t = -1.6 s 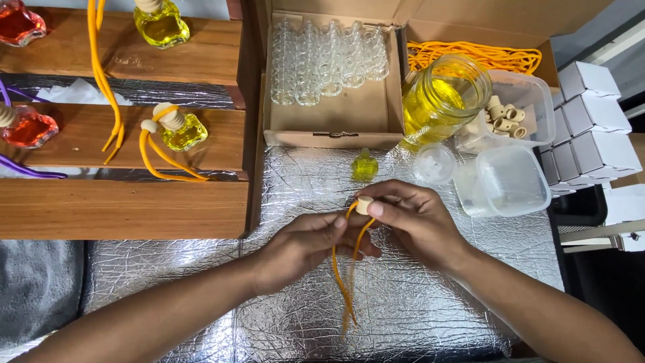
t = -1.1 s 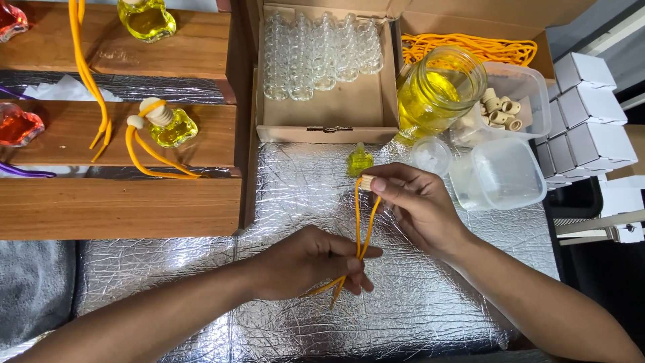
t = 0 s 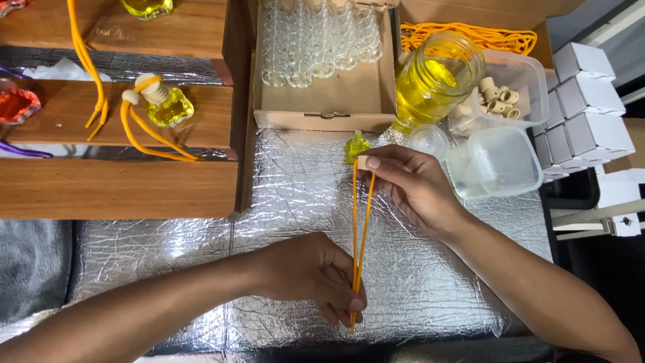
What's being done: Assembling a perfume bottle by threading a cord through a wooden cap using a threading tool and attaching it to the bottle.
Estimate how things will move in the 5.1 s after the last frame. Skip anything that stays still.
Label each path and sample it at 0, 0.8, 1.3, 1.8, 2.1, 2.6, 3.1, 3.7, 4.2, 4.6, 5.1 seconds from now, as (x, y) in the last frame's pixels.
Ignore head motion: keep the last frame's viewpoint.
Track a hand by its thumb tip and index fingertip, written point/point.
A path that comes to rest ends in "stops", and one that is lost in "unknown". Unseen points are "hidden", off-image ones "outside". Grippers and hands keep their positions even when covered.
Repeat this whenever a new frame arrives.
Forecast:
ribbed wooden bottle cap: (364, 162) (362, 172) (354, 192) (352, 190) (351, 191) (352, 190) (349, 208) (355, 203) (355, 192) (360, 181) (362, 170)
orange cord: (356, 197) (337, 193) (331, 198) (341, 192) (341, 191) (340, 192) (330, 210) (347, 217) (351, 212) (353, 212) (354, 205)
left hand: (361, 306)/(363, 308) (372, 269)/(368, 292) (308, 200)/(310, 235) (342, 196)/(348, 184) (336, 197)/(346, 183) (334, 198)/(346, 184) (328, 191)/(335, 177) (348, 224)/(356, 208) (353, 224)/(369, 230) (357, 250)/(370, 255) (357, 301)/(357, 302)
right hand: (371, 165)/(362, 155) (369, 173)/(357, 163) (359, 194)/(347, 181) (360, 193)/(346, 180) (359, 193)/(346, 180) (359, 193)/(346, 180) (357, 205)/(340, 192) (368, 203)/(347, 186) (368, 190)/(352, 175) (370, 181)/(356, 164) (372, 172)/(360, 157)

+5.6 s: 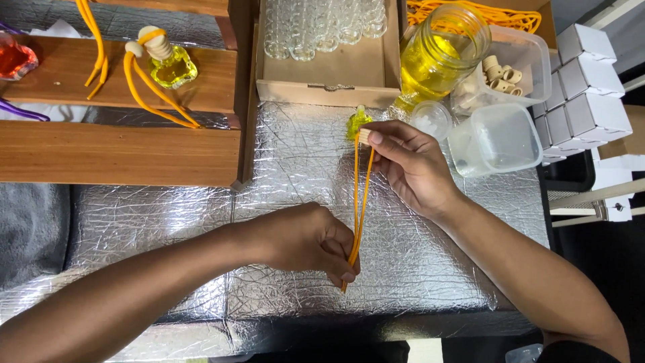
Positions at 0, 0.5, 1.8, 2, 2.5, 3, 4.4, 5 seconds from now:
ribbed wooden bottle cap: (365, 136) (364, 136) (363, 137) (363, 137) (351, 164) (342, 192) (347, 171) (343, 192)
orange cord: (357, 171) (357, 174) (356, 172) (356, 173) (324, 162) (353, 187) (377, 194) (369, 213)
left hand: (355, 280)/(351, 277) (354, 285)/(351, 281) (367, 296)/(350, 302) (367, 296)/(348, 302) (328, 190)/(327, 229) (331, 187)/(312, 206) (333, 173)/(343, 164) (342, 172)/(355, 149)
right hand: (372, 137)/(362, 124) (371, 136)/(363, 126) (372, 139)/(367, 129) (371, 138)/(366, 129) (358, 164)/(346, 159) (344, 197)/(333, 186) (355, 173)/(345, 164) (354, 189)/(342, 175)

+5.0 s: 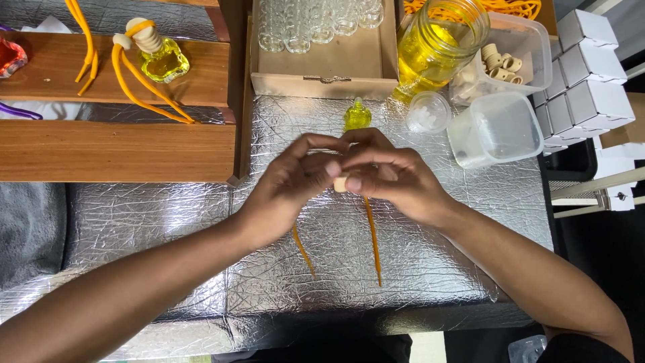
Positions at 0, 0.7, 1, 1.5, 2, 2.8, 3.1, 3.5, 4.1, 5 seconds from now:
ribbed wooden bottle cap: (341, 185) (352, 169) (355, 150) (356, 146) (360, 133) (360, 135) (350, 197) (348, 244) (353, 226) (377, 159)
orange cord: (367, 205) (342, 179) (351, 175) (350, 179) (350, 168) (337, 161) (326, 189) (329, 259) (336, 240) (356, 161)
small glass bottle of yellow perfume: (358, 118) (358, 118) (358, 118) (358, 118) (358, 118) (358, 118) (358, 118) (358, 118) (370, 113) (359, 142)
left hand: (338, 163)/(352, 141) (351, 189)/(364, 189) (363, 211)/(371, 217) (362, 291)/(363, 300) (358, 298)/(356, 303) (363, 287)/(351, 293) (311, 136)/(304, 205) (336, 166)/(333, 162) (374, 126)/(359, 100) (360, 157)/(369, 135)
right hand: (352, 181)/(339, 167) (362, 169)/(336, 152) (367, 150)/(351, 138) (365, 148)/(355, 135) (370, 136)/(362, 127) (369, 133)/(358, 128) (353, 199)/(341, 193) (354, 252)/(337, 244) (356, 236)/(342, 224) (376, 175)/(379, 145)

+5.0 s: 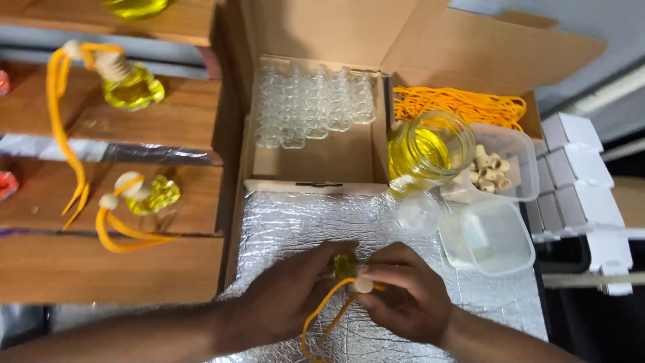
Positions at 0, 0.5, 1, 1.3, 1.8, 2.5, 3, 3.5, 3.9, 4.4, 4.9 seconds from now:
ribbed wooden bottle cap: (364, 284) (358, 268) (362, 265) (364, 259) (361, 258) (358, 256) (357, 251) stops
orange cord: (342, 284) (336, 270) (343, 272) (345, 270) (343, 260) stops
left hand: (346, 281)/(356, 247) (346, 285)/(350, 246) (347, 293)/(355, 255) (349, 285)/(359, 245) (349, 288)/(354, 250) (330, 261)/(338, 258) (348, 286)/(347, 252) (345, 279)/(350, 257) (346, 285)/(333, 267) (342, 281)/(336, 268) (347, 289)/(347, 258)
right hand: (362, 298)/(365, 272) (359, 281)/(359, 254) (363, 277)/(360, 253) (362, 270)/(359, 251) (361, 268)/(357, 246) (356, 267)/(352, 244) (355, 263)/(349, 246) (355, 261)/(354, 248) stops

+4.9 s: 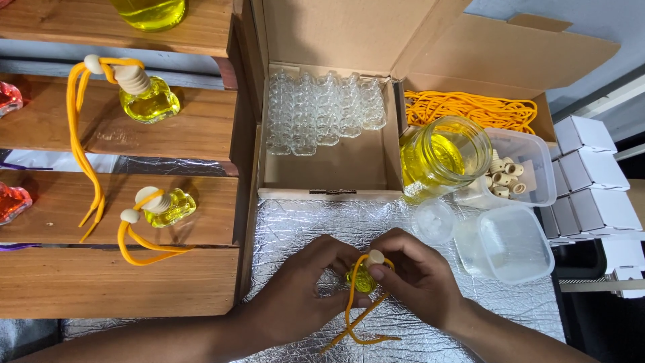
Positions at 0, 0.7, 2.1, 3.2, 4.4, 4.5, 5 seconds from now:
left hand: (365, 301)/(364, 270) (351, 283)/(359, 266) (353, 280)/(355, 264) (362, 290)/(357, 275) (355, 282)/(354, 270) (364, 296)/(350, 267) (367, 298)/(361, 269)
right hand: (373, 269)/(370, 260) (375, 271)/(370, 253) (376, 278)/(387, 267) (372, 276)/(370, 257) stops

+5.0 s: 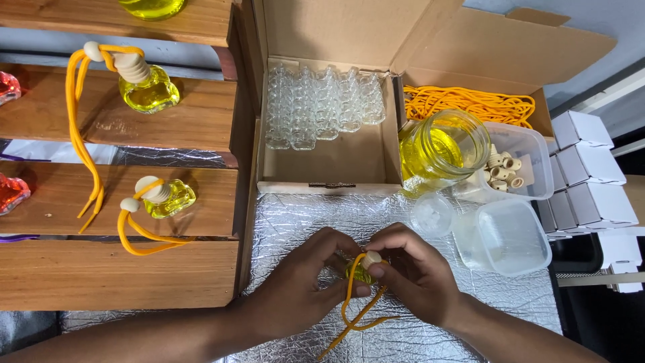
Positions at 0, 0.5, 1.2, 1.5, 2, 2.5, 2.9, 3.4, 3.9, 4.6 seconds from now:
ribbed wooden bottle cap: (372, 259) (370, 264) (371, 263) (373, 262) (373, 260) (370, 267) (367, 274) (376, 261) (376, 267) (374, 271)
orange cord: (355, 264) (350, 268) (354, 268) (353, 267) (354, 266) (352, 272) (349, 276) (355, 269) (357, 274) (357, 278)
small glass bottle of yellow perfume: (360, 272) (358, 278) (353, 272) (354, 267) (353, 269) (348, 273) (346, 278) (355, 273) (360, 280) (357, 283)
left hand: (366, 290)/(360, 262) (355, 274)/(353, 266) (365, 287)/(353, 257) (358, 276)/(369, 251) (366, 284)/(362, 256) (366, 283)/(357, 265) (368, 287)/(357, 276) (358, 280)/(369, 264) (355, 285)/(370, 274) (369, 300)/(361, 277)
right hand: (373, 267)/(368, 252) (372, 274)/(368, 255) (372, 271)/(368, 255) (375, 269)/(370, 251) (374, 268)/(369, 251) (372, 274)/(368, 257) (365, 287)/(366, 265) (380, 267)/(371, 251) (381, 273)/(373, 257) (376, 279)/(359, 258)

